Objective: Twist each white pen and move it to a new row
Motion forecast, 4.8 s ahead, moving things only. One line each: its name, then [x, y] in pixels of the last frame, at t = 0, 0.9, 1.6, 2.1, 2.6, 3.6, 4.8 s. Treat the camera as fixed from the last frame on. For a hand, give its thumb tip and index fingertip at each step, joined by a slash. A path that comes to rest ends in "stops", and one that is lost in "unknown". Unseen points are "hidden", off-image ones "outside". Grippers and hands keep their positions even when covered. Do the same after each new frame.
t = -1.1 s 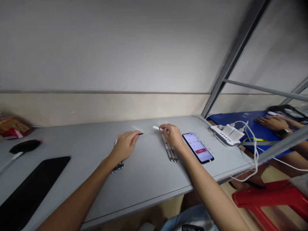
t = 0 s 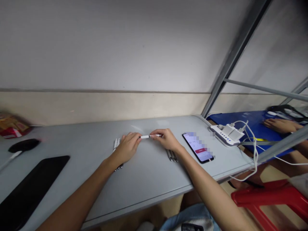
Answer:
white pen with gray grip: [145, 137] [144, 136] [144, 136] [142, 137] [168, 131] [166, 131] [163, 146]
white pen with gray grip: [122, 166] [122, 166] [122, 166] [122, 166] [122, 166] [122, 166] [129, 151]
left hand: [142, 140]/[143, 140] [140, 139]/[142, 140] [139, 139]/[142, 140] [133, 139]/[136, 143] [133, 137]/[136, 136] [121, 136]/[124, 132] [135, 146]/[127, 149]
right hand: [152, 136]/[151, 138] [153, 136]/[154, 139] [155, 133]/[155, 141] [152, 136]/[152, 141] [170, 119]/[168, 120] [166, 121]/[165, 119] [161, 132]/[160, 130]

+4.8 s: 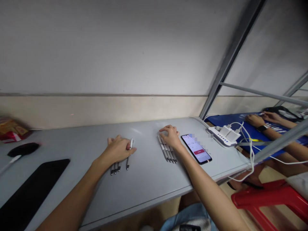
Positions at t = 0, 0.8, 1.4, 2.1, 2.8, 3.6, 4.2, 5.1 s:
white pen with gray grip: [130, 153] [144, 138] [146, 139] [145, 138] [145, 138] [143, 140] [145, 138] [143, 140]
left hand: [135, 149]/[127, 152] [141, 141]/[143, 141] [138, 141]/[140, 142] [136, 140]/[137, 144] [140, 141]/[141, 141] [140, 143]/[140, 144] [137, 141]/[142, 140] [140, 143]/[141, 144]
right hand: [161, 134]/[159, 132] [153, 134]/[155, 144] [153, 134]/[155, 145] [151, 140]/[149, 134] [152, 139]/[149, 138] [150, 141]/[147, 140] [158, 136]/[154, 135] [150, 139]/[148, 143]

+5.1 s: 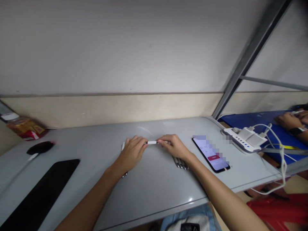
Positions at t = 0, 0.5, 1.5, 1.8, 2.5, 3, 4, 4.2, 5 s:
white pen with gray grip: [151, 142] [152, 142] [151, 143] [151, 144] [151, 143] [154, 139] [173, 139] [174, 140] [168, 147]
white pen with gray grip: [127, 173] [127, 173] [127, 173] [127, 173] [127, 173] [127, 173] [127, 173] [127, 173] [131, 159]
left hand: [148, 146]/[148, 146] [146, 144]/[148, 146] [147, 144]/[147, 147] [144, 144]/[145, 148] [144, 144]/[144, 148] [145, 144]/[147, 141] [129, 143]/[132, 139] [131, 145]/[131, 143] [138, 146]/[137, 146]
right hand: [159, 141]/[157, 145] [161, 141]/[162, 145] [161, 140]/[162, 146] [161, 141]/[161, 147] [160, 140]/[158, 143] [164, 134]/[163, 137] [173, 126]/[171, 122] [173, 126]/[172, 123] [164, 134]/[162, 133]

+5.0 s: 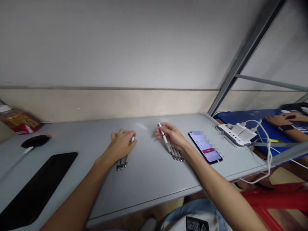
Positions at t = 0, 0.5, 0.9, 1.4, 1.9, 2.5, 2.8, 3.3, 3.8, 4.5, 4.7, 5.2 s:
white pen with gray grip: [165, 138] [166, 146] [167, 149] stops
white pen with gray grip: [129, 151] [132, 150] [133, 149] [146, 138] [149, 135] stops
left hand: [136, 140]/[135, 140] [137, 143]/[137, 139] [136, 145]/[140, 140] [144, 139]/[149, 136] [143, 137]/[145, 138] [139, 137]/[141, 142] [142, 137]/[142, 141] [143, 138]/[144, 137] [141, 136]/[141, 141] [141, 138]/[145, 138] [143, 138]/[144, 141] [143, 139]/[145, 140]
right hand: [161, 128]/[159, 127] [161, 134]/[162, 133] [162, 131]/[161, 129] [157, 137]/[154, 128] [158, 130]/[161, 141] [156, 136]/[154, 133] [157, 136]/[156, 133] [158, 135]/[157, 136] [160, 136]/[157, 135] [162, 134]/[156, 132] [159, 136]/[153, 133] [157, 134]/[155, 133]

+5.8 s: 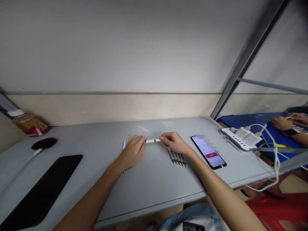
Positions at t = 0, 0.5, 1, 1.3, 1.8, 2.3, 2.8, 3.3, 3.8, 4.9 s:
white pen with gray grip: [151, 141] [151, 141] [152, 141] [152, 141] [151, 142] [152, 142] [152, 143] [153, 144] [174, 136] [173, 136]
left hand: [145, 143]/[147, 146] [145, 145]/[148, 146] [146, 145]/[148, 146] [145, 145]/[146, 147] [145, 145]/[146, 146] [147, 144]/[148, 146] [147, 145]/[149, 147] [142, 143]/[145, 149] [137, 136]/[137, 140] [126, 135]/[127, 136]
right hand: [161, 138]/[165, 146] [161, 138]/[167, 146] [161, 138]/[166, 147] [159, 143]/[158, 138] [160, 145]/[159, 142] [160, 140]/[162, 148] [161, 140]/[161, 144] [160, 141]/[160, 151] [174, 124]/[171, 122] [172, 125]/[171, 120]

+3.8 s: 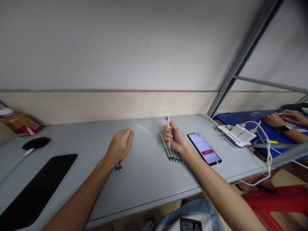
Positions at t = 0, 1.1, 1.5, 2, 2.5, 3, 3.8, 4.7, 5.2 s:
white pen with gray grip: [169, 133] [168, 133] [168, 133] [159, 137] [159, 145] [160, 146] [164, 153] stops
white pen with gray grip: [121, 165] [121, 165] [121, 165] [121, 165] [121, 165] [121, 165] [128, 152] [145, 137] [143, 138]
left hand: [132, 134]/[133, 138] [121, 133]/[122, 134] [121, 134]/[120, 140] [123, 137]/[124, 134] [125, 141]/[122, 141] [125, 141]/[123, 141] [135, 146]/[130, 148] [140, 139]/[142, 140] [136, 139]/[138, 145]
right hand: [170, 121]/[167, 119] [168, 122]/[167, 118] [169, 122]/[168, 119] [161, 129]/[158, 127] [156, 141]/[156, 133] [159, 139]/[158, 136] [156, 139]/[154, 138] [154, 135]/[155, 144] [154, 137]/[154, 143]

